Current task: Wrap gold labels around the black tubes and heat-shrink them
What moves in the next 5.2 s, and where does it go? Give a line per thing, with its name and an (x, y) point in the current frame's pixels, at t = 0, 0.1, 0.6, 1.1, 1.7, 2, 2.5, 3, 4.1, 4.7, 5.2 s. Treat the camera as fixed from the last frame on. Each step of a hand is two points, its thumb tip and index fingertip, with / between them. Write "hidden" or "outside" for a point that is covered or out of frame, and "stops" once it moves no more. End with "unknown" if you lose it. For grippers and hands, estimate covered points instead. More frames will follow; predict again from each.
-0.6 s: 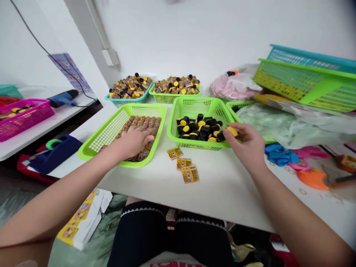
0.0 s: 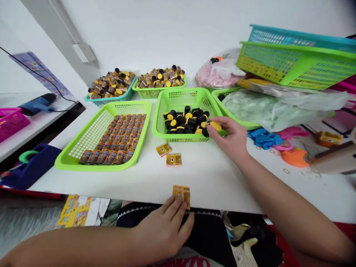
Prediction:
black tube with yellow cap: (212, 128) (209, 131) (209, 131) (200, 134) (196, 140) (194, 142) (194, 143) (186, 148) (174, 160) (116, 134) hidden
gold label sleeve: (181, 196) (177, 197) (175, 159) (182, 143) (181, 144) (183, 150) (181, 147) (180, 151) (173, 162) (117, 134) hidden
left hand: (185, 225)/(192, 212) (179, 223)/(191, 209) (171, 166)/(178, 156) (185, 139)/(186, 140) (180, 137)/(184, 155) (181, 139)/(182, 162) (190, 151)/(183, 150) (193, 156)/(182, 130) (190, 175)/(187, 147) (126, 141)/(124, 135) (161, 169)/(164, 155)
right hand: (208, 127)/(209, 121) (206, 129)/(207, 123) (206, 130)/(207, 121) (205, 131)/(202, 127) (202, 135)/(197, 134) (200, 136)/(196, 136) (194, 144)/(193, 138) (188, 151)/(189, 146) (182, 175)/(173, 163) (194, 139)/(200, 136) (200, 128)/(203, 116)

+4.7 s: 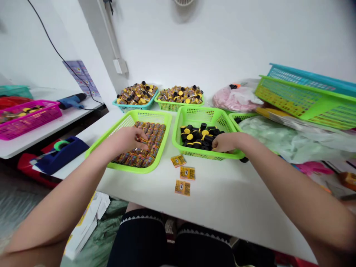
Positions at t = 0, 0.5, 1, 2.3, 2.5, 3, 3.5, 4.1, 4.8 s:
black tube with yellow cap: hidden (226, 141) (222, 152) (212, 167) (209, 169) (204, 167) (197, 169) (145, 134) hidden
gold label sleeve: (182, 188) (182, 188) (203, 204) (197, 171) (199, 173) (202, 171) (196, 173) (144, 134) hidden
left hand: (150, 146)/(147, 141) (180, 179)/(182, 167) (201, 206)/(208, 203) (209, 175)/(210, 151) (212, 181)/(207, 146) (212, 172)/(202, 142) (209, 181)/(207, 144) (155, 140)/(148, 137) (172, 155)/(179, 149)
right hand: (210, 155)/(217, 155) (222, 147)/(224, 136) (220, 159)/(224, 146) (216, 175)/(212, 160) (212, 174)/(210, 158) (205, 176)/(208, 159) (202, 179)/(201, 166) (216, 144)/(219, 144) unknown

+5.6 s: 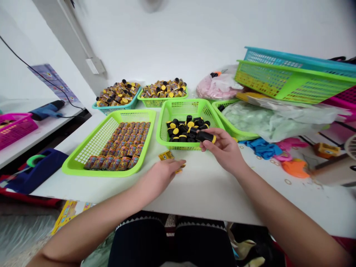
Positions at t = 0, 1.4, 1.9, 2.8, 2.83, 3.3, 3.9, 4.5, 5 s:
black tube with yellow cap: (206, 137) (198, 152) (193, 156) (186, 162) (184, 165) (181, 157) hidden hidden hidden
gold label sleeve: (180, 167) (186, 155) (180, 159) (180, 161) (179, 165) (177, 159) hidden hidden hidden
gold label sleeve: hidden (178, 183) (178, 183) (178, 183) (178, 183) (178, 183) (178, 183) (182, 183) (188, 183)
left hand: (173, 169)/(185, 162) (185, 155)/(189, 155) (193, 167)/(191, 153) (191, 173)/(181, 134) (189, 175)/(182, 135) (189, 170)/(182, 141) (121, 139)/(119, 139) (186, 207)/(181, 180) (185, 184)/(191, 184)
right hand: (204, 143)/(205, 132) (201, 150)/(196, 146) (194, 154)/(192, 149) (191, 166)/(188, 165) (190, 171)/(187, 167) (182, 169)/(180, 163) (201, 137)/(200, 131) (207, 133)/(212, 125) (205, 135)/(208, 127)

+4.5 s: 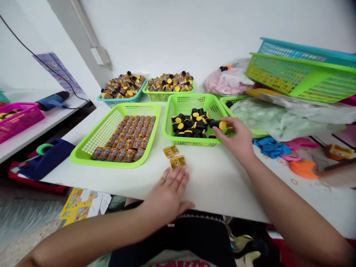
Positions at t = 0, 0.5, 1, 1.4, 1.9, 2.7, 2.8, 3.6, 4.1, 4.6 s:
black tube with yellow cap: (218, 125) (214, 127) (205, 136) (209, 147) (205, 140) (203, 144) (202, 144) (199, 152) (192, 158) (189, 159)
gold label sleeve: (187, 177) (194, 178) (194, 150) (188, 149) (190, 144) (191, 146) (191, 146) (193, 153) (192, 161) (188, 162)
left hand: (190, 200)/(186, 174) (191, 179)/(198, 179) (198, 148)/(189, 147) (191, 137)/(183, 147) (195, 143)/(187, 142) (198, 154)/(187, 132) (197, 154)/(189, 132) (203, 162)/(194, 131) (207, 166)/(199, 144) (207, 170)/(195, 137)
right hand: (215, 128)/(219, 121) (213, 130)/(216, 123) (204, 142)/(208, 132) (206, 152)/(215, 143) (204, 145)/(209, 137) (203, 143)/(203, 138) (201, 145)/(202, 139) (205, 155)/(197, 148) (193, 166)/(188, 150) (191, 168)/(188, 158)

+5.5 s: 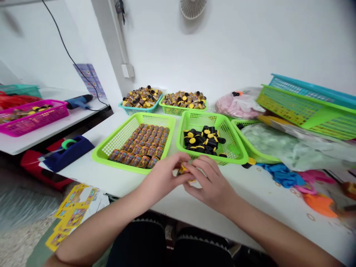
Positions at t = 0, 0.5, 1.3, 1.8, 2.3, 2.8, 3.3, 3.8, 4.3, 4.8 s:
black tube with yellow cap: hidden hidden (235, 150) (233, 154) (233, 155) (223, 166) (216, 171) (211, 165) (207, 171) (206, 175)
gold label sleeve: hidden (189, 176) (189, 173) (192, 177) (209, 171) (210, 173) (206, 173) (207, 167) (205, 175) (203, 178)
left hand: (193, 173)/(189, 159) (131, 140)/(129, 140) (189, 186)/(194, 178) (187, 190)/(201, 184) (209, 174)/(212, 174) (211, 169)/(215, 171) (214, 181)/(212, 153) (216, 172)/(190, 139) (224, 180)/(204, 149) (215, 186)/(205, 146)
right hand: (188, 180)/(185, 162) (195, 149)/(196, 151) (237, 154)/(239, 145) (234, 159)/(236, 149) (236, 161)/(238, 151) (228, 163)/(224, 158) (215, 178)/(214, 168) (211, 177)/(215, 159) (209, 181)/(211, 165) (208, 187)/(204, 176)

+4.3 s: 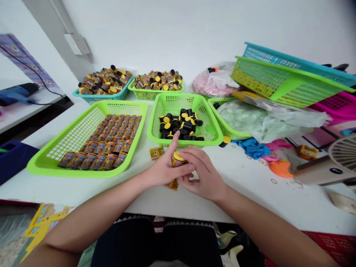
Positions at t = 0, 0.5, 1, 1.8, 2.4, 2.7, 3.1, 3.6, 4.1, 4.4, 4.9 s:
black tube with yellow cap: hidden hidden hidden hidden (211, 125) (211, 132) (206, 137) (199, 144) (196, 153) (195, 155) (188, 155)
gold label sleeve: (172, 184) (172, 184) (172, 184) (172, 184) (172, 184) (173, 193) (184, 184) (184, 158) (184, 157) (184, 158) (176, 157)
left hand: (195, 168)/(178, 134) (188, 175)/(176, 132) (185, 171)/(173, 127) (78, 135)/(80, 134) (123, 146)/(132, 138) (181, 225)/(179, 199) (176, 187)/(185, 182) (183, 157)/(187, 154) (185, 159)/(192, 159) (185, 158)/(190, 161) (188, 166)/(188, 154)
right hand: (181, 171)/(178, 154) (180, 177)/(172, 168) (179, 174)/(174, 166) (186, 132)/(199, 137) (210, 126)/(219, 120) (208, 135)/(211, 123) (203, 140)/(204, 129) (204, 146)/(200, 137) (200, 153)/(195, 144) (198, 155)/(194, 146) (190, 166)/(188, 151)

